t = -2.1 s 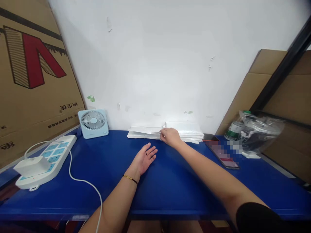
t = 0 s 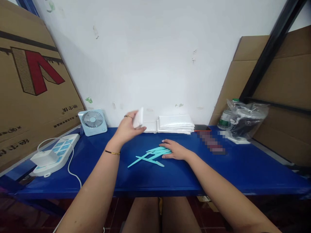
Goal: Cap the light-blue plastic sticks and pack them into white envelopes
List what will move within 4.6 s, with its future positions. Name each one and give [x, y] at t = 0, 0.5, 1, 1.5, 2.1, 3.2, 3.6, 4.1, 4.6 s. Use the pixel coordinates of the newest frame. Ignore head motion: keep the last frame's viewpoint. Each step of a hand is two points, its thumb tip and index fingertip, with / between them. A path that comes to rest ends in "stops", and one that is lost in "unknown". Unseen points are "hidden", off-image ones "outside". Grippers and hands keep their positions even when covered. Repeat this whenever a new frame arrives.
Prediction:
white padded envelope with open flap: [138, 118] [122, 143] stops
left hand: [144, 129]/[140, 113] [157, 146]/[155, 145] [156, 141]/[155, 144] [161, 144]/[159, 143] [160, 145]/[159, 145] [163, 149]/[160, 147] [159, 146]/[157, 146] [166, 148]/[163, 151] [159, 145]/[158, 142]
right hand: [164, 159]/[159, 145] [173, 141]/[172, 142] [174, 142]/[175, 142] [175, 146]/[174, 146] [174, 145]/[175, 144] [172, 147]/[173, 146] [177, 145]/[179, 143] [175, 148]/[176, 147] [180, 149]/[180, 147]

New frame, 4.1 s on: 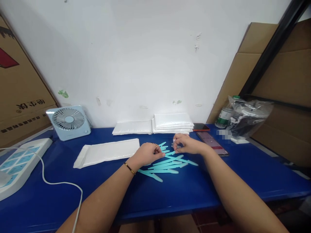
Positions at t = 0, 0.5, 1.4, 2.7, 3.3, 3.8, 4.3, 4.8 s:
light-blue plastic stick: hidden hidden hidden [166, 165] [166, 165] [166, 165] [162, 163] [166, 158]
left hand: [164, 155]/[160, 157] [155, 150]/[154, 145] [159, 148]/[157, 151] [156, 149]/[155, 147] [150, 155]/[150, 157] [159, 148]/[159, 147] [163, 150]/[162, 147] [160, 158]/[157, 159]
right hand: [175, 153]/[175, 152] [180, 154]/[179, 152] [176, 149]/[177, 148] [181, 148]/[181, 147] [164, 153]/[162, 150] [175, 146]/[175, 146] [177, 161]/[175, 161] [175, 158]/[176, 157]

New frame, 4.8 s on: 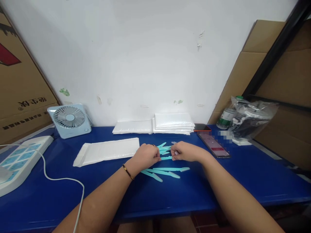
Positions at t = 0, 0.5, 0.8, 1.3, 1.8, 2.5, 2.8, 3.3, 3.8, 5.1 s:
light-blue plastic stick: [150, 174] [150, 174] [150, 174] [150, 174] [150, 174] [157, 149] [153, 140] [159, 143] [159, 145] hidden
light-blue plastic stick: [163, 172] [163, 172] [163, 172] [166, 173] [161, 152] hidden hidden hidden hidden hidden
light-blue plastic stick: [172, 169] [169, 167] [165, 154] hidden hidden hidden hidden hidden hidden hidden
small clear plastic cap: hidden hidden hidden hidden hidden [169, 147] [175, 134] [168, 140] [164, 143] hidden
left hand: [160, 158]/[156, 159] [165, 160]/[161, 158] [163, 156]/[160, 157] [165, 172]/[162, 166] [161, 156]/[158, 152] [156, 151]/[155, 153] [153, 139]/[154, 145] [156, 143]/[156, 147] [159, 145]/[158, 148] [157, 153]/[156, 156]
right hand: [174, 158]/[176, 157] [185, 171]/[183, 166] [176, 157]/[177, 156] [178, 152]/[177, 152] [178, 149]/[178, 147] [169, 148]/[169, 147] [179, 132]/[179, 134] [171, 138]/[170, 139] [167, 143]/[165, 145] [183, 145]/[183, 144]

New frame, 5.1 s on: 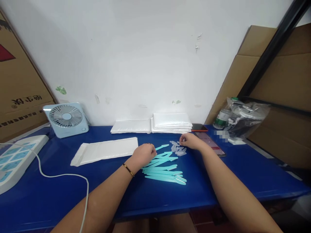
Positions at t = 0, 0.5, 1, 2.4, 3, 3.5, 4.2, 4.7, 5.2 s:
small clear plastic cap: hidden hidden hidden [173, 141] [171, 137] [169, 136] hidden hidden hidden
left hand: [155, 153]/[154, 156] [158, 154]/[155, 156] [153, 146]/[152, 148] [159, 156]/[157, 157] [155, 145]/[153, 147] [154, 143]/[153, 145] [156, 150]/[155, 148] [156, 149]/[155, 154] [152, 144]/[152, 147]
right hand: [181, 145]/[181, 144] [176, 142]/[176, 141] [174, 143]/[174, 141] [178, 144]/[177, 145] [174, 139]/[172, 137] [176, 137]/[172, 138] [175, 141]/[171, 141] [174, 137]/[173, 137] [172, 143]/[169, 143]

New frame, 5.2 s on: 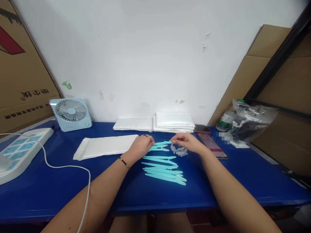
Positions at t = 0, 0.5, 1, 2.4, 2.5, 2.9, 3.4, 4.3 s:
light-blue plastic stick: [160, 157] [160, 157] [160, 157] [166, 161] [165, 158] [158, 141] [159, 139] hidden
small clear plastic cap: hidden hidden hidden [175, 150] [174, 150] [174, 140] [172, 133] hidden
left hand: [154, 142]/[153, 146] [154, 141]/[153, 145] [158, 153]/[157, 150] [159, 160]/[157, 160] [158, 156]/[155, 157] [154, 143]/[152, 145] [154, 142]/[152, 143] [162, 165]/[159, 164]
right hand: [173, 142]/[171, 143] [172, 142]/[170, 142] [173, 147]/[171, 146] [178, 150]/[177, 150] [178, 150]/[176, 150] [177, 140]/[176, 140] [177, 133]/[177, 135] [179, 151]/[179, 150]

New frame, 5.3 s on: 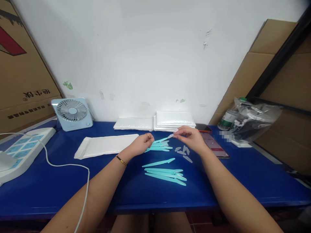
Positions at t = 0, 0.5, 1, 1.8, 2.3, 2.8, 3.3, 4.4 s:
light-blue plastic stick: [159, 163] [159, 163] [159, 163] [159, 163] [161, 144] [161, 143] [159, 144] hidden
small clear plastic cap: hidden hidden hidden [177, 149] [174, 141] [171, 142] hidden hidden
left hand: [155, 140]/[153, 144] [155, 140]/[153, 144] [155, 140]/[152, 144] [161, 157]/[159, 152] [155, 147]/[154, 150] [154, 145]/[153, 149] [157, 148]/[158, 146] [155, 146]/[155, 148]
right hand: [175, 137]/[174, 136] [175, 138]/[175, 136] [176, 137]/[175, 136] [182, 149]/[178, 148] [177, 142]/[175, 143] [175, 143]/[173, 144] [178, 150]/[177, 147] [175, 146]/[174, 146]

